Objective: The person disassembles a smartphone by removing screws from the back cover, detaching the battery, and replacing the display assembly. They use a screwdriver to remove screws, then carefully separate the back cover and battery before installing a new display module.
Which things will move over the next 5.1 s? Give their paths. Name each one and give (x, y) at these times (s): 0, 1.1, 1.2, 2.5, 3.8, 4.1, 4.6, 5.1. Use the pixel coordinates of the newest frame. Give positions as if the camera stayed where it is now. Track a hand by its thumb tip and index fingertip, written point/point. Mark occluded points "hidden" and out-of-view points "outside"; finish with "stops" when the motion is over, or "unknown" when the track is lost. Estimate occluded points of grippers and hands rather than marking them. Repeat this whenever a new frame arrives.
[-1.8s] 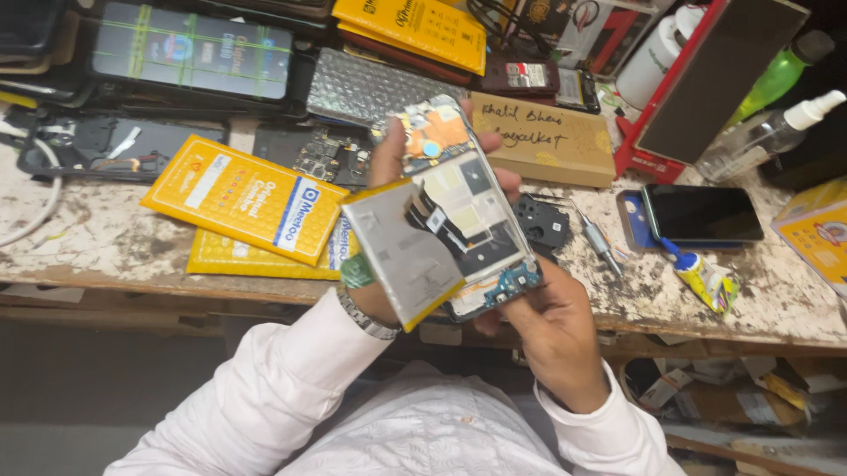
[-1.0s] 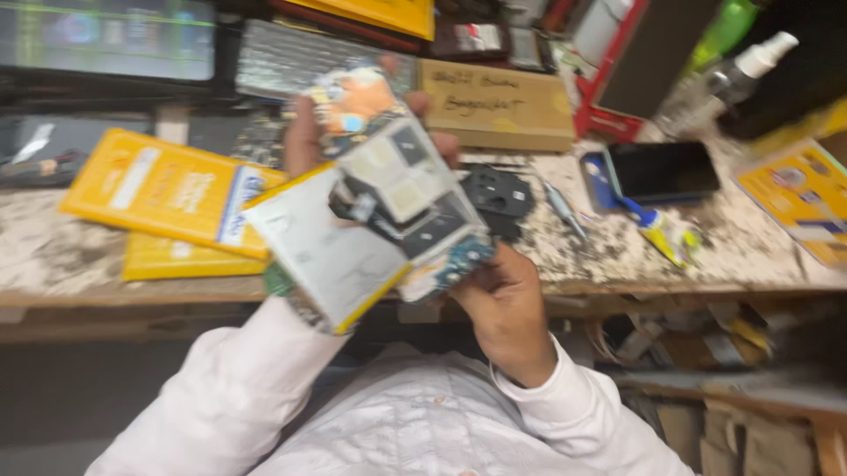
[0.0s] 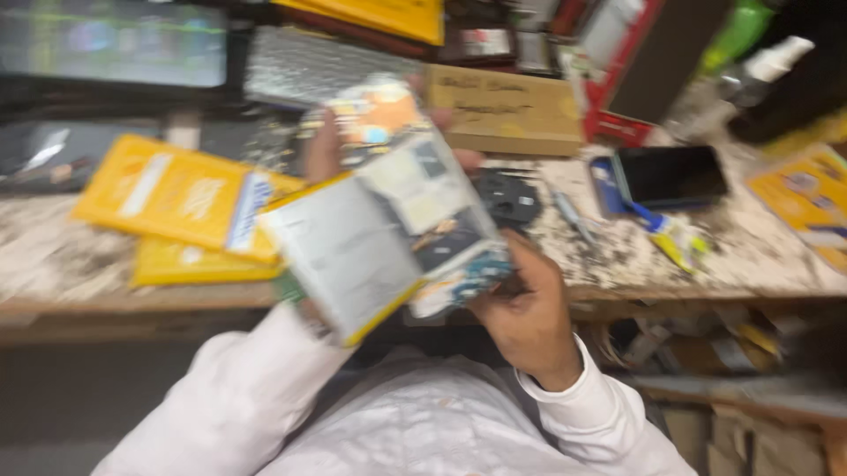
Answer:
opened smartphone chassis: (413, 196) (402, 191) (404, 189) (408, 201) (386, 258) (339, 244) (352, 241) (354, 224)
silver phone battery with yellow edges: (343, 257) (448, 228) (450, 220) (597, 265) (568, 249) stops
yellow OG Prime envelope: (371, 13) (371, 13) (371, 13) (371, 13) (371, 13) outside outside outside
left hand: (312, 109)/(408, 80) (351, 137)/(414, 101) (351, 141)/(399, 90) (303, 139)/(400, 99) (353, 167)/(351, 117) (297, 159)/(319, 137) (310, 169)/(330, 154) (292, 145)/(328, 119)
right hand: (463, 283)/(465, 257) (459, 234)/(467, 211) (467, 224)/(487, 217) (589, 255)/(612, 240) (419, 39)/outside (397, 8)/outside outside (472, 29)/(444, 26)

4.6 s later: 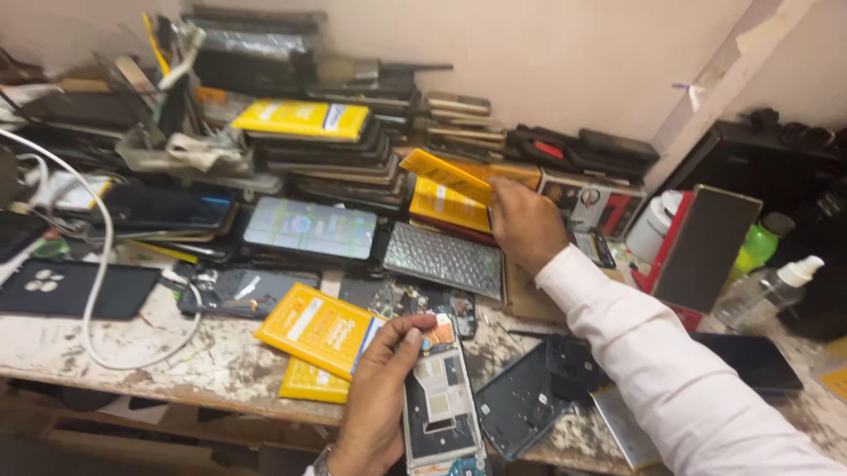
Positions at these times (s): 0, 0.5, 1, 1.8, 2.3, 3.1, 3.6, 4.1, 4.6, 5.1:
opened smartphone chassis: (439, 394) (446, 379) (497, 352) (492, 422) (523, 463) (525, 475) (537, 459) (520, 414) (494, 306) (463, 347)
yellow OG Prime envelope: (450, 176) (481, 222) (450, 378) (432, 400) (474, 459) outside outside (445, 425) (425, 256) (416, 257)
replacement display with green backing: hidden hidden hidden hidden hidden (498, 356) (497, 323) (600, 225) (666, 267) (672, 395)
small piece of yellow tape: hidden hidden hidden hidden hidden hidden hidden (576, 247) (641, 289) (674, 422)
left hand: (416, 333)/(431, 323) (414, 319)/(434, 300) (376, 341)/(463, 312) (385, 349)/(445, 325) (454, 426)/(513, 398) (460, 436)/(512, 411) (451, 429)/(501, 412) (423, 344)/(486, 342) (389, 229)/(458, 222) (476, 290)/(488, 276)
right hand: (494, 196)/(491, 181) (537, 251)/(517, 246) (507, 412)/(483, 403) (574, 427)/(561, 404) (510, 375)/(490, 373) (511, 341)/(503, 326) (516, 332)/(493, 292) (647, 218)/(636, 182) (725, 263)/(713, 238) (701, 352)/(648, 317)

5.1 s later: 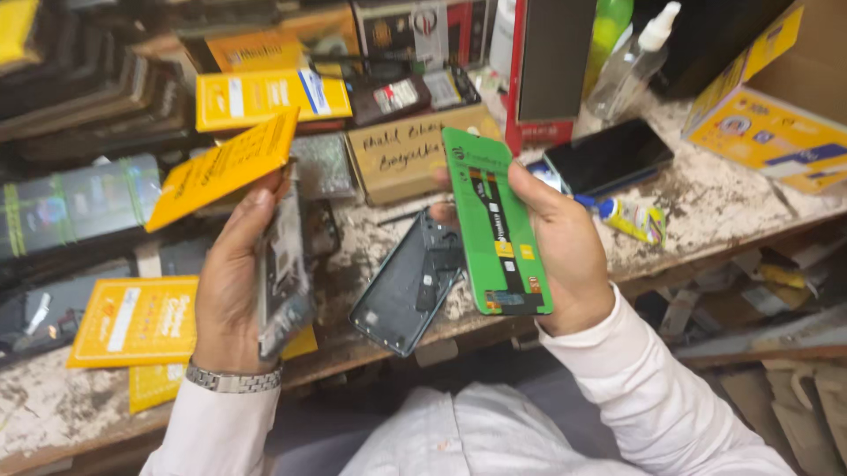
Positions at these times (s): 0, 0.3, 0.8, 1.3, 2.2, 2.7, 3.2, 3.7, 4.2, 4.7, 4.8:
opened smartphone chassis: (282, 262) (300, 272) (380, 355) (355, 354) (356, 344) (361, 344) (363, 333) (356, 347) (346, 333) (353, 346) (356, 342)
yellow OG Prime envelope: (225, 172) (246, 185) stops
replacement display with green backing: (498, 222) (472, 235) (414, 246) (348, 243) (339, 237) (341, 240) (339, 238) (320, 237) (299, 236) (330, 244) (335, 242)
small piece of yellow tape: (504, 249) (480, 276) (440, 286) (385, 275) (375, 273) (377, 274) (378, 271) (363, 292) (395, 178) (382, 118) (384, 122)
left hand: (264, 192)/(279, 167) (293, 205)/(311, 180) (397, 278)/(403, 259) (350, 270)/(360, 249) (340, 264)/(350, 241) (345, 264)/(353, 242) (351, 264)/(359, 247) (347, 261)/(345, 242) (322, 255)/(322, 237) (340, 267)/(343, 245) (344, 267)/(349, 247)
right hand: (513, 165)/(459, 147) (487, 209)/(468, 147) (419, 230)/(440, 168) (419, 282)/(420, 238) (404, 298)/(398, 273) (398, 285)/(396, 257) (390, 274)/(394, 253) (369, 307)/(370, 304) (391, 172)/(394, 159) (391, 132)/(383, 101) (393, 126)/(390, 107)

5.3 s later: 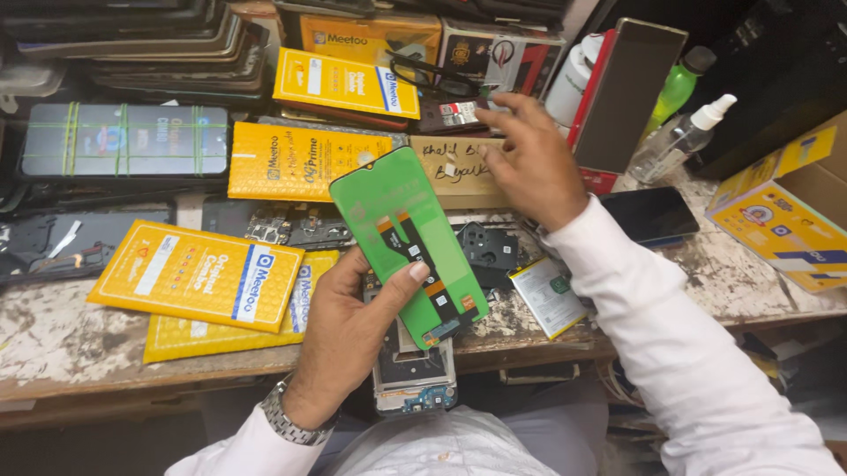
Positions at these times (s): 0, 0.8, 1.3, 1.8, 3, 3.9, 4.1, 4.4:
opened smartphone chassis: (413, 354) (403, 326) (408, 330) (416, 331) (369, 279) (372, 271) (378, 269) (397, 272)
replacement display with green backing: (409, 247) (564, 211) (555, 269) (553, 269) (530, 249) (538, 252) (554, 247) (541, 271)
left hand: (420, 274)/(422, 246) (389, 264)/(405, 240) (398, 278)/(393, 223) (423, 289)/(414, 255) (346, 292)/(335, 197) (381, 318)/(330, 217) (392, 324)/(339, 223) (415, 329)/(353, 239)
right hand: (484, 149)/(482, 126) (601, 222)/(547, 199) (623, 275)/(533, 232) (603, 307)/(529, 245) (514, 360)/(543, 246) (525, 362)/(556, 243) (521, 362)/(545, 244) (502, 374)/(516, 255)

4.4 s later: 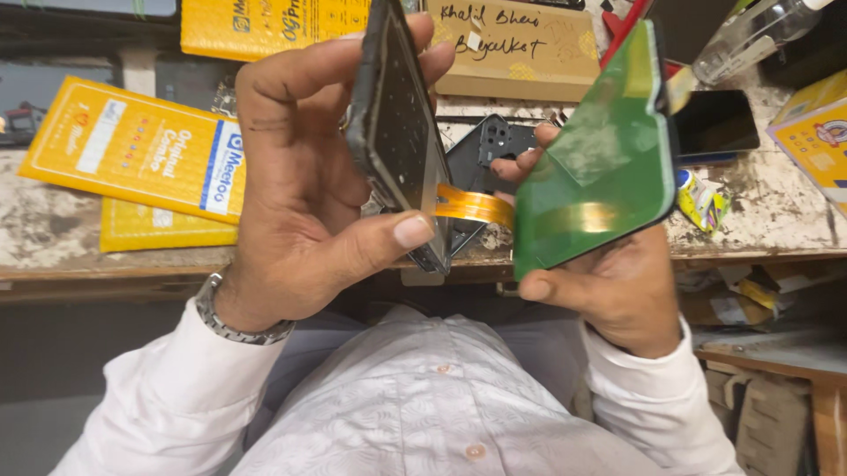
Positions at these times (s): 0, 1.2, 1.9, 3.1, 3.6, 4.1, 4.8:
opened smartphone chassis: (404, 139) (408, 144) (402, 135) (395, 109) (401, 99) (405, 95) (421, 105)
replacement display with green backing: (596, 159) (481, 145) (431, 125) (436, 101) (456, 104) (447, 93) (449, 83)
left hand: (424, 222)/(341, 80) (436, 231)/(362, 76) (408, 102)/(340, 16) (413, 67)/outside (439, 68)/outside (426, 73)/outside (447, 116)/outside
right hand: (527, 284)/(559, 138) (467, 284)/(514, 168) (499, 259)/(481, 145) (498, 227)/(483, 205) (500, 230)/(484, 216) (513, 217)/(547, 192) (529, 261)/(531, 194)

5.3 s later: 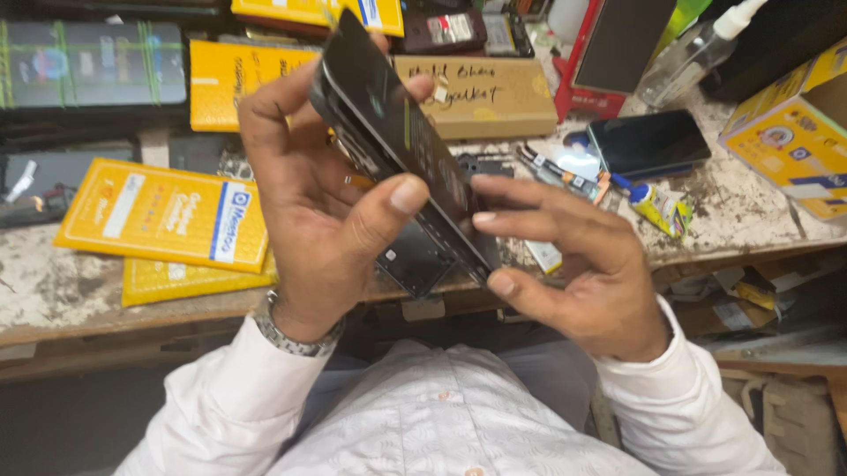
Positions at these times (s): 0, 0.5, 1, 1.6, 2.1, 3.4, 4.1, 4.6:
opened smartphone chassis: (400, 169) (370, 199) (381, 197) (447, 180) (374, 219) (357, 220) stops
replacement display with green backing: (408, 139) (384, 180) (395, 184) (448, 187) (376, 224) (361, 225) stops
left hand: (414, 192)/(321, 94) (368, 221)/(282, 95) (387, 215)/(305, 95) (385, 155)/(383, 94) (312, 138)/(403, 129) (296, 142)/(379, 132) (295, 146)/(364, 118) (304, 144)/(376, 138)
right hand: (499, 285)/(490, 228) (466, 298)/(448, 243) (460, 310)/(442, 236) (503, 267)/(476, 216) (459, 296)/(444, 238) (433, 311)/(438, 279) (435, 311)/(436, 286) (433, 309)/(441, 281)

